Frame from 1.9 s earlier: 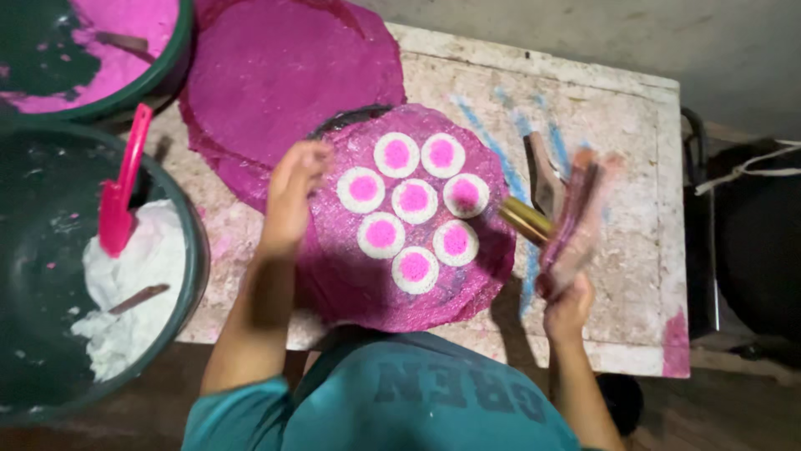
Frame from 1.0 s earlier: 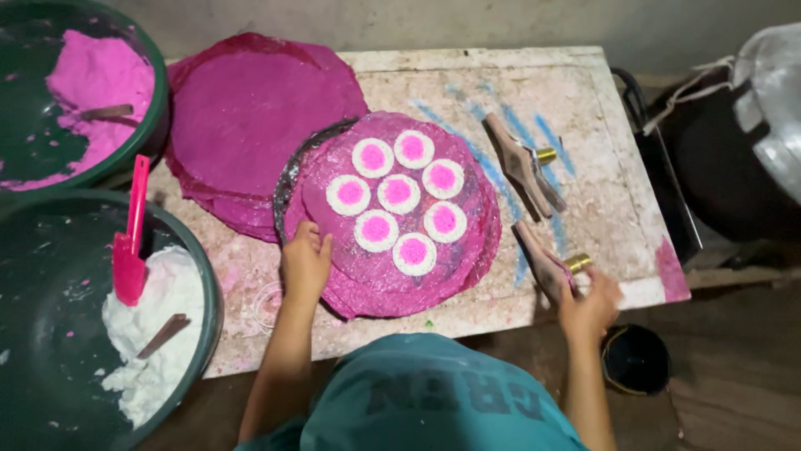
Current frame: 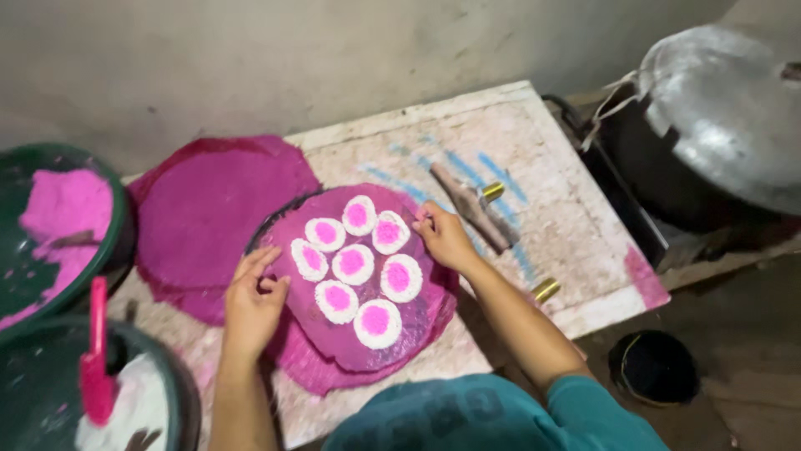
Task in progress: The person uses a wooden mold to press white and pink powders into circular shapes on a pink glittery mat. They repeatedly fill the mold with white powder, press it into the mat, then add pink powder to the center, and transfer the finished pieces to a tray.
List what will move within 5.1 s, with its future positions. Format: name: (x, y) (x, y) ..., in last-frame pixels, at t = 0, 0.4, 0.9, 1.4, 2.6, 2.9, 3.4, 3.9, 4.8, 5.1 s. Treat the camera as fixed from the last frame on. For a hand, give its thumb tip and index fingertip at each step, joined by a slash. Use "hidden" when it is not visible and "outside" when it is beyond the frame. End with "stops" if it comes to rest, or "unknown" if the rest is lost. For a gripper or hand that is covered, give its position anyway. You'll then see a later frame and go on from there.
white-stained wooden press with brass nozzle: (472, 205) (472, 205) (472, 205) (435, 231) (403, 249) (362, 393) outside outside outside outside
purple mat with eight pink-and-white rounds: (354, 276) (519, 123) (551, 91) (441, 163) stops
thin white ring: hidden hidden hidden hidden (329, 339) (321, 299) stops
flat wooden dough stick: (141, 440) (141, 440) (141, 440) (141, 440) (141, 440) (141, 440) (141, 440) (141, 440) (59, 425) (69, 442)
left hand: (286, 281)/(279, 251) (446, 141)/(438, 117) (467, 141)/(466, 124) (244, 369)/(228, 354) (294, 371)/(255, 333) (370, 419)/(369, 409) outside outside outside outside
right hand: (418, 226)/(423, 225) (574, 95)/(574, 94) (569, 104)/(577, 93) (459, 252)/(459, 229) (398, 320)/(390, 307) (359, 423)/(350, 373) outside (82, 373)/(30, 403) (59, 414)/(48, 422) (107, 430)/(108, 423)

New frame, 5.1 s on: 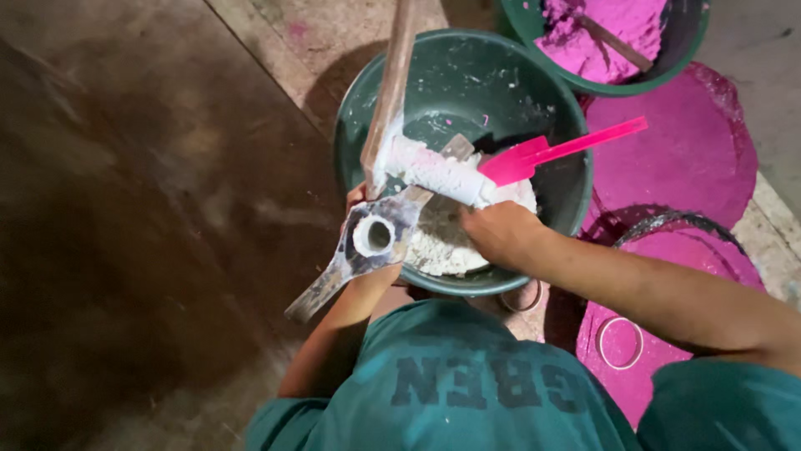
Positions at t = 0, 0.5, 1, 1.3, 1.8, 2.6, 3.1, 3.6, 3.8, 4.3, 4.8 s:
white-stained wooden press with brass nozzle: (376, 228) (376, 210) (472, 232) (436, 220) (435, 218) (428, 216) (389, 204) (427, 186) (418, 170) (550, 273) outside
flat wooden dough stick: (487, 231) (481, 275) (519, 251) (567, 282) (560, 285) (527, 245) (491, 204) (484, 173) (463, 200) (461, 237) (460, 266)
left hand: (412, 219)/(391, 184) (417, 210)/(396, 168) (484, 251)/(500, 217) (468, 234)/(473, 204) (458, 232)/(463, 206) (432, 222)/(430, 180) (425, 206)/(412, 171) (451, 191)/(428, 155) (445, 168)/(396, 108) (523, 303)/(536, 296) outside/(654, 418)
right hand: (478, 233)/(474, 221) (541, 295)/(511, 274) (562, 278)/(550, 255) (649, 330)/(626, 288) (656, 334)/(632, 294) (640, 312)/(613, 270) (608, 299)/(590, 238) (525, 246)/(518, 211) (505, 257)/(502, 219) (675, 329)/(699, 237) outside

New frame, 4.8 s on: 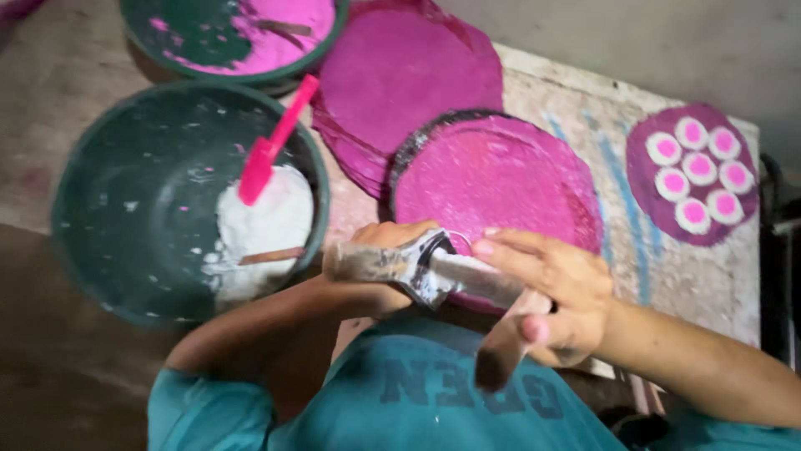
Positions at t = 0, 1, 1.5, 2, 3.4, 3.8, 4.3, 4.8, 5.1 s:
white-stained wooden press with brass nozzle: (451, 273) (649, 199) (511, 248) (520, 231) (476, 211) (510, 236) (588, 242) (584, 227) (498, 209)
thin white ring: (453, 251) (453, 251) (453, 251) (453, 251) (453, 251) (453, 251) (456, 228) (450, 180) (448, 184)
left hand: (438, 287)/(430, 259) (450, 229)/(455, 198) (442, 156)/(499, 135) (431, 175)/(456, 134) (393, 134)/(413, 138) (431, 161)/(468, 157) (451, 262)/(451, 194) (463, 195)/(441, 138) (404, 114)/(465, 104)
right hand: (525, 329)/(516, 291) (644, 299)/(616, 230) (587, 277)/(527, 290) (599, 255)/(584, 289) (515, 230)/(498, 235) (569, 252)/(547, 289) (646, 289)/(571, 275) (632, 275)/(563, 262) (550, 223)/(526, 253)

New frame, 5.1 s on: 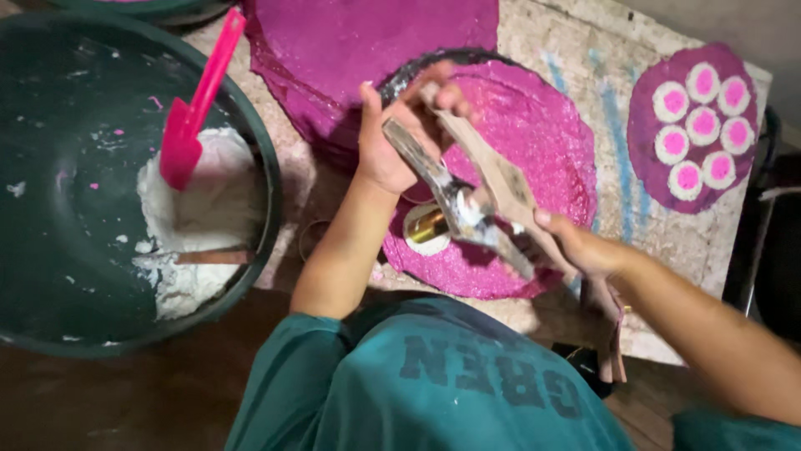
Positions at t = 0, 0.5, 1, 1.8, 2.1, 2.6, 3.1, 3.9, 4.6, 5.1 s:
white-stained wooden press with brass nozzle: (482, 203) (447, 170) (441, 154) (617, 195) (644, 203) (601, 178) (475, 108) (470, 105) (651, 185) (665, 267)
thin white ring: (422, 171) (416, 183) (416, 183) (420, 172) (457, 118) (455, 119) (453, 133) (453, 133) (445, 126) (501, 127)
left hand: (361, 92)/(444, 79) (325, 81)/(353, 100) (322, 50)/(350, 73) (408, 204)/(435, 133) (441, 153)/(459, 75) (452, 121)/(461, 65) (344, 2)/(385, 36) outside/(392, 38) (464, 158)/(446, 86) (555, 220)/(576, 121)
right hand: (541, 211)/(511, 237) (490, 183)/(487, 216) (480, 176)/(476, 191) (662, 246)/(596, 222) (685, 254)/(617, 234) (650, 219)/(578, 222) (516, 122)/(514, 151) (506, 122)/(511, 144) (666, 235)/(608, 226) (650, 319)/(618, 311)

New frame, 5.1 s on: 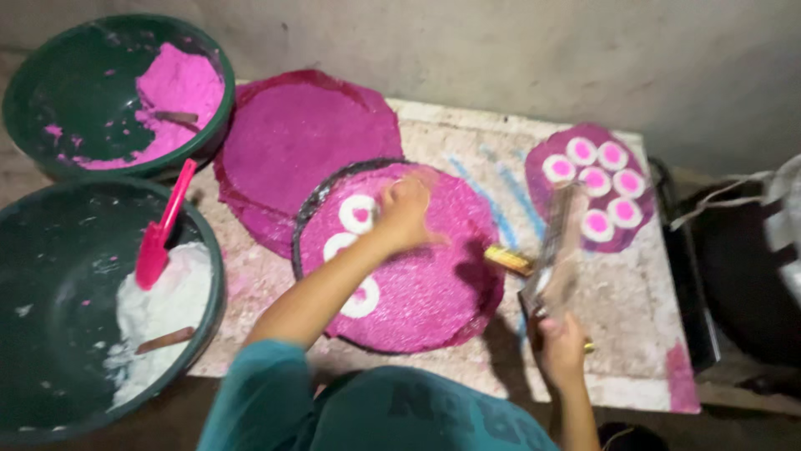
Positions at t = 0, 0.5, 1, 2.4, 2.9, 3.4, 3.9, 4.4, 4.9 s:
white-stained wooden press with brass nozzle: (551, 269) (419, 420) outside outside outside outside outside outside outside
thin white ring: (411, 194) (383, 193) stops
flat wooden dough stick: (160, 341) (160, 341) (160, 341) (139, 355) (81, 307) (23, 315) (52, 308) outside outside
left hand: (449, 249)/(438, 171) outside/(425, 436) outside/(131, 438) outside outside (22, 363)/(7, 341) outside outside outside
right hand: (549, 316)/(535, 322) (470, 443)/(456, 366) (200, 425)/(210, 384) (142, 350)/(98, 353) (48, 309)/(35, 307) (20, 306)/outside (62, 303)/(25, 306) outside (12, 317)/outside

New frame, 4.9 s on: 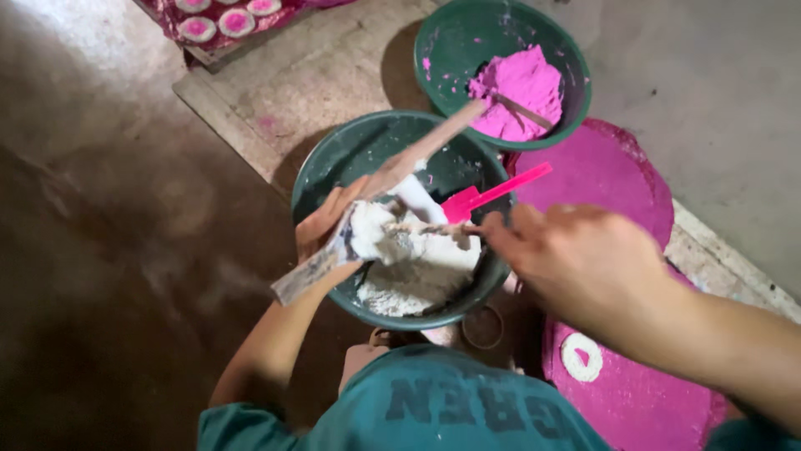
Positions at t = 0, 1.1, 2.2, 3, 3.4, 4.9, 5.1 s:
white-stained wooden press with brass nozzle: (365, 225) (329, 185) (366, 184) (634, 429) outside outside outside
thin white ring: (674, 303) (674, 303) (674, 303) (674, 303) (674, 303) (594, 329) (589, 329)
flat wooden dough stick: (432, 229) (422, 190) (425, 279) (409, 269) stops
left hand: (389, 229)/(380, 180) (360, 183)/(339, 157) (376, 210)/(385, 204) (618, 450)/(622, 432) (663, 364)/(699, 348) (581, 352)/(622, 297) (575, 351)/(620, 298)
right hand: (525, 261)/(494, 227) (496, 231)/(477, 196) (444, 269)/(438, 244) outside/(717, 440) outside outside outside

